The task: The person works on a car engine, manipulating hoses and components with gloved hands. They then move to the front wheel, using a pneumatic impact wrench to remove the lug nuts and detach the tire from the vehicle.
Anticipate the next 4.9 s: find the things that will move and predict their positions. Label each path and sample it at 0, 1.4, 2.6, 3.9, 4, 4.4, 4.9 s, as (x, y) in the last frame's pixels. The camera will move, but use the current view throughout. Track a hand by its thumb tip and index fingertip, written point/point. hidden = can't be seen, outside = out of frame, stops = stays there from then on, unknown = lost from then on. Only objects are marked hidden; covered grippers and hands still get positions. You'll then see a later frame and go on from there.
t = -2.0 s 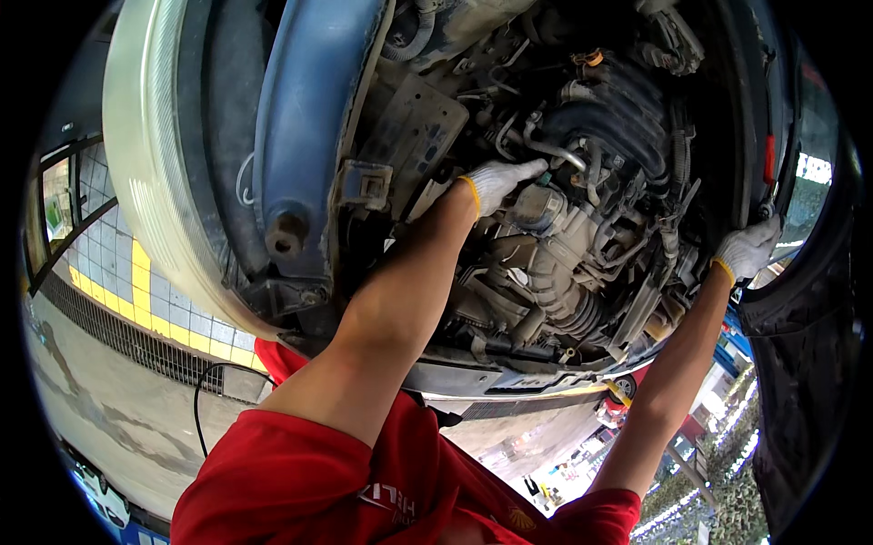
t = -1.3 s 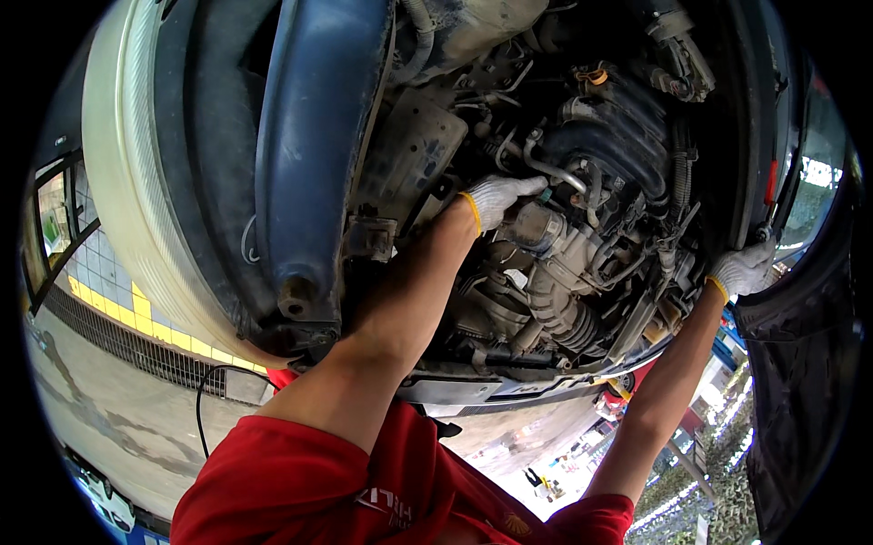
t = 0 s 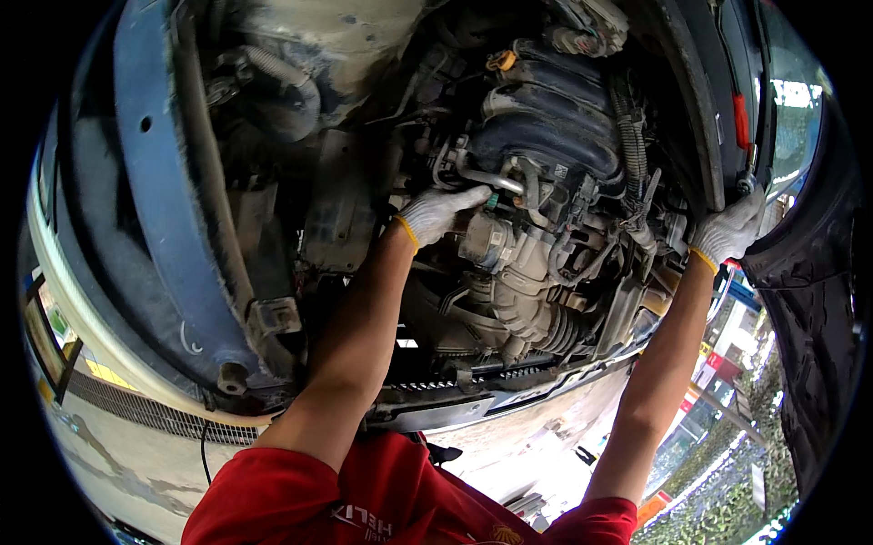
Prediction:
left hand: (491, 184)/(487, 199) (475, 180)/(479, 184) (488, 181)/(465, 165) (468, 201)/(455, 199) (466, 192)/(456, 193) (462, 200)/(456, 204) (457, 197)/(457, 200)
right hand: (744, 196)/(757, 179) (742, 189)/(754, 176) (738, 157)/(738, 146) (454, 204)/(454, 182) (461, 194)/(465, 172) (465, 212)/(470, 198) (464, 204)/(469, 191)

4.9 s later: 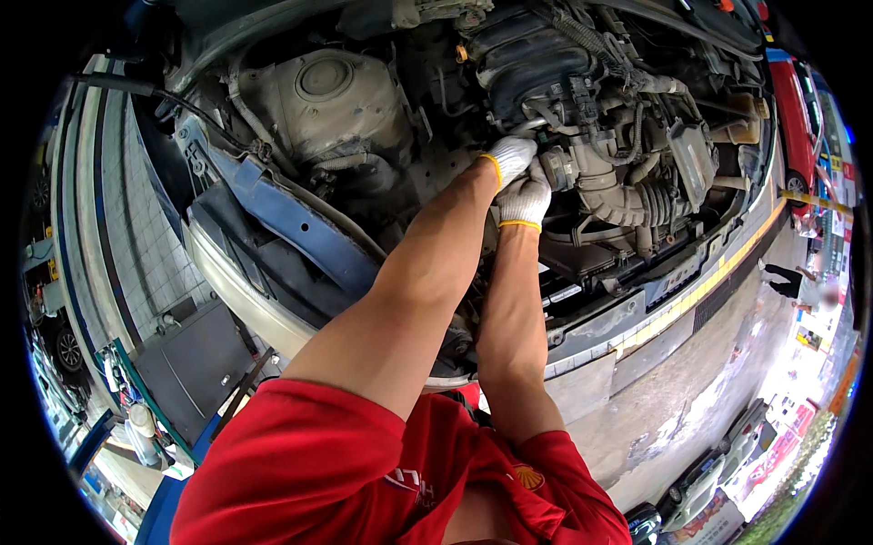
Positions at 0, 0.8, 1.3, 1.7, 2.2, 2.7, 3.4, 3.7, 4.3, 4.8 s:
left hand: (527, 151)/(530, 153) (510, 120)/(517, 130) (512, 146)/(512, 148) (521, 145)/(514, 141) (529, 144)/(519, 141) (514, 157)/(492, 147) (458, 199)/(444, 179) (453, 201)/(438, 181) (454, 201)/(437, 183) (456, 208)/(441, 187)
right hand: (534, 154)/(531, 142) (513, 152)/(516, 138) (521, 160)/(517, 145) (528, 155)/(521, 135) (532, 149)/(523, 134) (516, 123)/(500, 129) (533, 127)/(523, 116) (539, 133)/(528, 122) (542, 134)/(529, 124) (536, 130)/(515, 124)

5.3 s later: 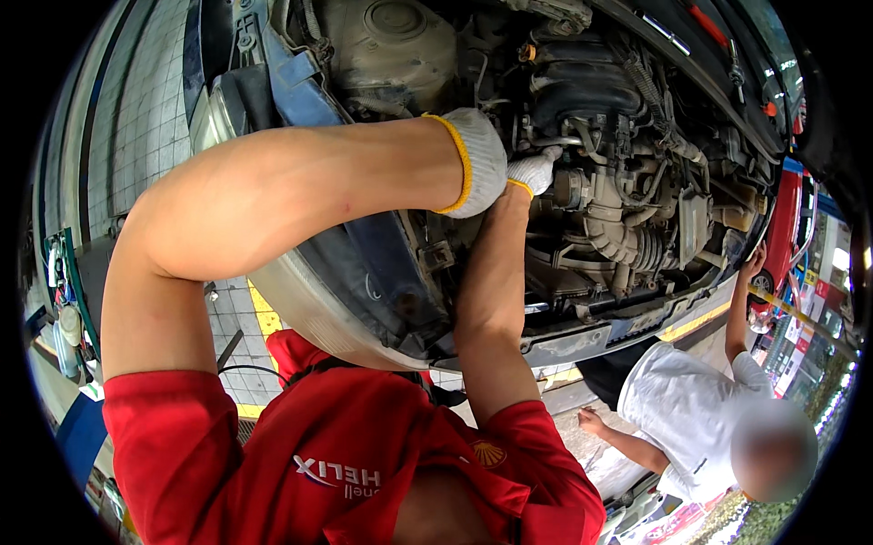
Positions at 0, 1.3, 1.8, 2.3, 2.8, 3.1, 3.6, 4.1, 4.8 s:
left hand: (469, 193)/(459, 174) (454, 179)/(458, 165) (450, 180)/(460, 165) (457, 179)/(463, 171) (448, 179)/(456, 167) (454, 184)/(461, 171) (455, 179)/(464, 168) (455, 185)/(459, 178) (467, 174)/(471, 168)
right hand: (562, 142)/(540, 131) (549, 153)/(533, 148) (548, 153)/(535, 154) (550, 157)/(539, 156) (546, 155)/(536, 152) (546, 154)/(536, 148) (558, 157)/(548, 143) (556, 154)/(547, 144) (577, 194)/(565, 164)

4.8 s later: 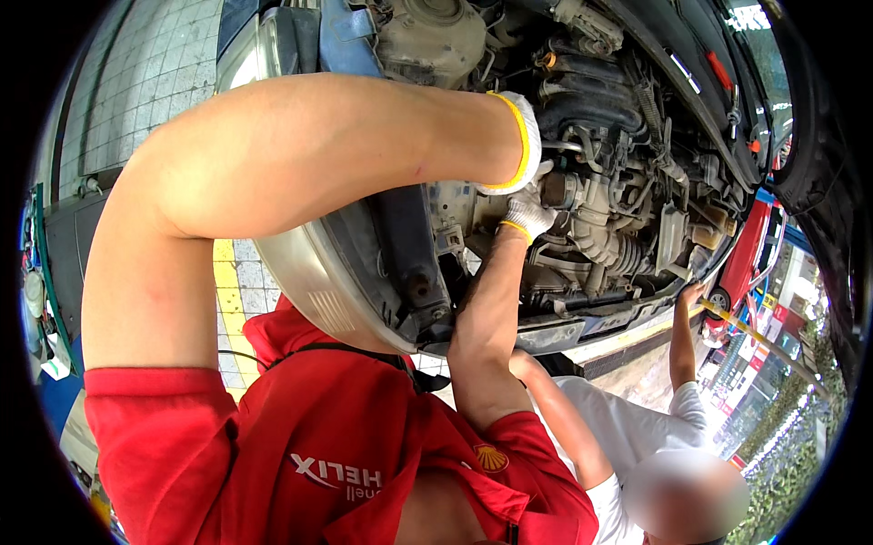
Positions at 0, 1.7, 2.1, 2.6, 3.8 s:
left hand: (475, 162)/(477, 157) (458, 160)/(457, 154) (462, 166)/(464, 161) stops
right hand: (559, 193)/(550, 164) (561, 149)/(541, 121) (544, 155)/(538, 141) (541, 170)/(539, 156) (548, 168)/(549, 159)

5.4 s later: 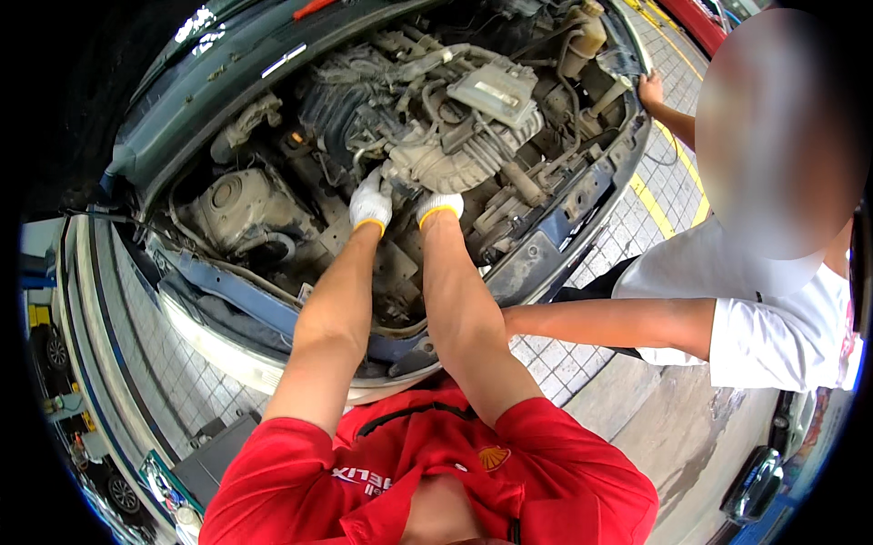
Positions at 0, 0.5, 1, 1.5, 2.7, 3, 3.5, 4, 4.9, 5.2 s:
left hand: (388, 180)/(379, 166) (406, 178)/(399, 166) (380, 175)/(376, 163) (401, 172)/(403, 165) (397, 164)/(398, 162) (396, 164)/(396, 163) (395, 165)/(393, 164) (381, 186)/(378, 172) (402, 183)/(391, 192) (401, 180)/(384, 190)
right hand: (421, 190)/(435, 172) (492, 180)/(506, 178) (368, 135)/(385, 121) (384, 142)/(405, 114) (374, 144)/(395, 122) (374, 144)/(393, 122) (375, 144)/(394, 124) (376, 118)/(395, 107) (408, 182)/(402, 180) (409, 178)/(401, 176)

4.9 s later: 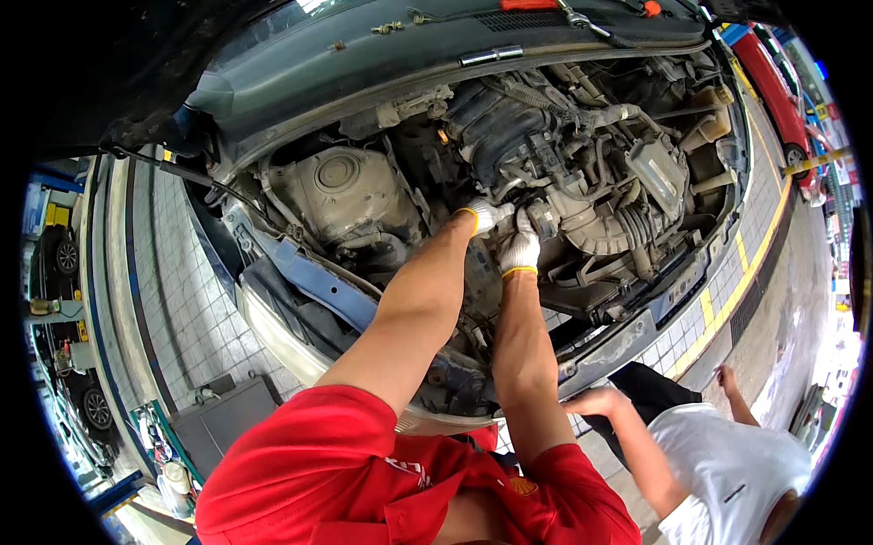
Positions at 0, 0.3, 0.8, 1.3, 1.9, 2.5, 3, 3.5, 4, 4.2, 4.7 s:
black rubber engine hose: (507, 218) (505, 219) (482, 213) (459, 207) (459, 209) (475, 211) (472, 212) (482, 213) hidden hidden hidden
left hand: (517, 209)/(496, 210) (516, 206)/(490, 206) (496, 205)/(480, 211) (476, 208)/(464, 194) (469, 208)/(452, 197) (476, 212)/(464, 203) (473, 212)/(459, 208) (489, 215)/(467, 216) (505, 218)/(499, 216) (516, 209)/(512, 204) (509, 195)/(504, 188)
right hand: (521, 209)/(515, 205) (522, 204)/(514, 200) (499, 205)/(494, 197) (469, 201)/(473, 181) (469, 202)/(473, 181) (477, 204)/(474, 184) (488, 200)/(481, 188) (504, 200)/(500, 187) (547, 240)/(545, 248) (612, 268)/(615, 260) (607, 298)/(615, 290)

